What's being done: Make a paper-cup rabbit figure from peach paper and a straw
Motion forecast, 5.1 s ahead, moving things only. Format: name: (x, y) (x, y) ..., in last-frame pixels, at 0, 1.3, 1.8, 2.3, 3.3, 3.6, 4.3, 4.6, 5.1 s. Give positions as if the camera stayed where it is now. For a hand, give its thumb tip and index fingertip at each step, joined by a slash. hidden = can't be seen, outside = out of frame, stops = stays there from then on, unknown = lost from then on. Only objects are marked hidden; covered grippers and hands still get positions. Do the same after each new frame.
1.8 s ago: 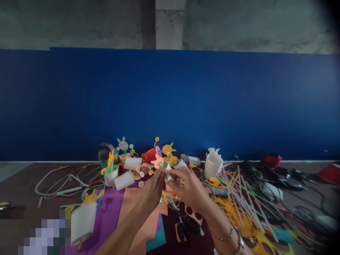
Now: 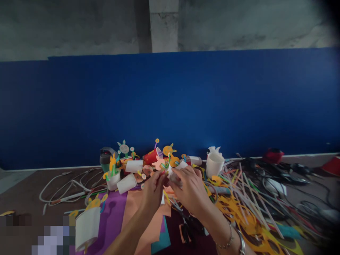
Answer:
clear tape roll: (172, 177) (174, 188) (169, 184) (171, 184) (173, 182) stops
bunch of red, yellow and white straws: (166, 196) (168, 198) (165, 194) (165, 195) (165, 194) (164, 193) (159, 190) (158, 191) (161, 187)
left hand: (166, 174)/(166, 182) (165, 184)/(171, 175) (162, 177)/(166, 171) (165, 178)/(168, 178) (167, 178)/(170, 177) (166, 175)/(169, 179) (165, 174)/(165, 177) (164, 175)/(164, 178) (166, 182)/(169, 173)
right hand: (172, 182)/(169, 169) (173, 173)/(175, 180) (167, 186)/(171, 173) (166, 182)/(174, 190) (169, 180)/(170, 178) (168, 181)/(169, 179) (167, 182)/(168, 177) (167, 182)/(169, 177) (169, 185)/(170, 176)

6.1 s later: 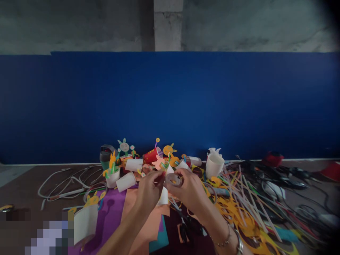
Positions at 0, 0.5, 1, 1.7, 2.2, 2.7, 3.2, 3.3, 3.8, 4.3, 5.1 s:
clear tape roll: (174, 181) (178, 178) (179, 179) (167, 205) (163, 214) (165, 217) (170, 217) stops
bunch of red, yellow and white straws: (160, 185) (159, 196) (160, 192) (180, 195) (182, 196) (176, 198) (172, 197) (169, 197) (173, 205) (171, 217) (175, 218)
black-handled scissors: (185, 222) (185, 222) (185, 222) (183, 218) (193, 214) (188, 208) (186, 208) (187, 205) (183, 206) hidden hidden
left hand: (163, 178)/(166, 175) (169, 181)/(169, 177) (166, 176)/(168, 178) (167, 190)/(169, 195) (167, 195)/(169, 198) (170, 195)/(173, 201) (170, 188)/(172, 190) (169, 182)/(170, 182) (170, 180)/(170, 181) (167, 197)/(167, 199) (170, 199)/(170, 199)
right hand: (168, 182)/(174, 177) (171, 178)/(177, 176) (172, 179)/(178, 178) (189, 227)/(186, 220) (203, 222)/(194, 214) (196, 214)/(185, 208) (195, 213)/(184, 209) (197, 213)/(187, 207) (184, 211)/(183, 191) (179, 211)/(176, 203) (172, 195)/(172, 203)

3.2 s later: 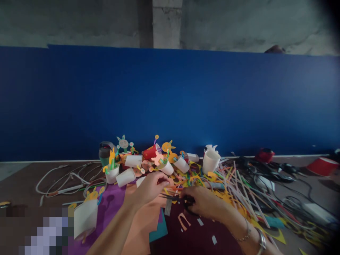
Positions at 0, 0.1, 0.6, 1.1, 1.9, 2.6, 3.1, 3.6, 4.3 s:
bunch of red, yellow and white straws: (172, 191) (168, 190) (172, 197) (170, 209) (174, 209) (175, 203) (175, 208) (174, 201) (169, 193)
black-handled scissors: (184, 200) (185, 198) (181, 199) hidden hidden (175, 213) stops
left hand: (169, 182)/(171, 184) (168, 176)/(169, 177) (170, 174)/(169, 176) (166, 191)/(166, 192) (169, 192)/(170, 192) (171, 180)/(170, 181) (168, 190)/(171, 190) (174, 182)/(171, 186) (167, 177)/(168, 178)
right hand: (193, 205)/(183, 201) (195, 204)/(185, 199) (182, 204)/(181, 186) (178, 203)/(175, 197) (171, 188)/(171, 196) (171, 183)/(173, 183) (172, 186)/(171, 187) unknown

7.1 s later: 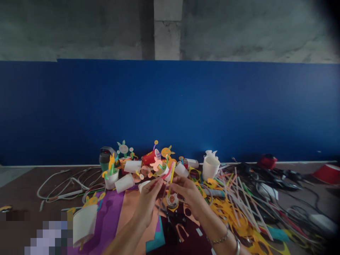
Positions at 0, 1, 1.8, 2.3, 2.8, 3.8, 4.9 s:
bunch of red, yellow and white straws: (168, 184) (160, 202) (171, 196) (176, 201) (173, 198) (190, 169) (174, 183)
plain white paper cup: (144, 188) (144, 188) (144, 188) (144, 188) (144, 188) (167, 184) (168, 184)
left hand: (164, 181)/(167, 179) (168, 188)/(168, 194) (173, 199)/(171, 191) (172, 201)/(175, 202) (166, 192)/(162, 176) (161, 194)/(163, 174) (165, 194)/(164, 174)
right hand: (170, 183)/(173, 183) (175, 190)/(173, 185) (175, 180)/(177, 185) (175, 188)/(176, 192) (177, 182)/(178, 185) (198, 167)/(196, 167) (181, 187)/(177, 186)

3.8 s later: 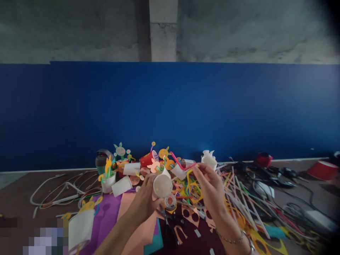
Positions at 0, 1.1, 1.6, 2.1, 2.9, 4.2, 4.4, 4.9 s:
bunch of red, yellow and white straws: (187, 170) (171, 185) (170, 202) (174, 191) (178, 197) (177, 178) (178, 179) (179, 181)
plain white paper cup: (162, 186) (163, 187) (165, 188) (170, 192) (172, 198) (168, 194) (169, 195) (170, 197)
left hand: (159, 196)/(160, 176) (162, 196)/(162, 176) (169, 200)/(168, 180) (165, 202)/(169, 183) (176, 211)/(177, 186) (167, 207)/(171, 183) (166, 209)/(171, 185) (165, 213)/(172, 189)
right hand: (195, 168)/(193, 167) (178, 188)/(174, 188) (177, 204)/(165, 199) (176, 193)/(175, 197) (175, 194)/(174, 192) (181, 193)/(179, 196) (177, 191)/(176, 193) (179, 191)/(179, 195)

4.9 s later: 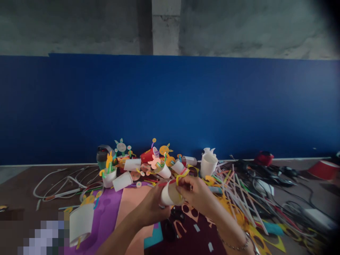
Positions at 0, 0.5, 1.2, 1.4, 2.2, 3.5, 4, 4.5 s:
bunch of red, yellow and white straws: (180, 177) (179, 178) (173, 182) (173, 181) (181, 196) (171, 181) (176, 188) (173, 185)
plain white paper cup: (171, 193) (169, 191) (169, 191) (169, 191) (178, 206) (166, 187) (170, 193) (169, 194)
left hand: (165, 208)/(172, 185) (167, 204)/(171, 181) (173, 205)/(172, 180) (173, 207)/(172, 180) (179, 228)/(183, 200) (172, 195)/(169, 176) (175, 208)/(177, 187) (173, 208)/(176, 187)
right hand: (179, 187)/(179, 191) (178, 192)/(180, 195) (178, 181)/(173, 181) (177, 181)/(172, 179) (176, 177)/(174, 179) (185, 193)/(182, 195) (194, 200)/(191, 208) (181, 188)/(175, 185)

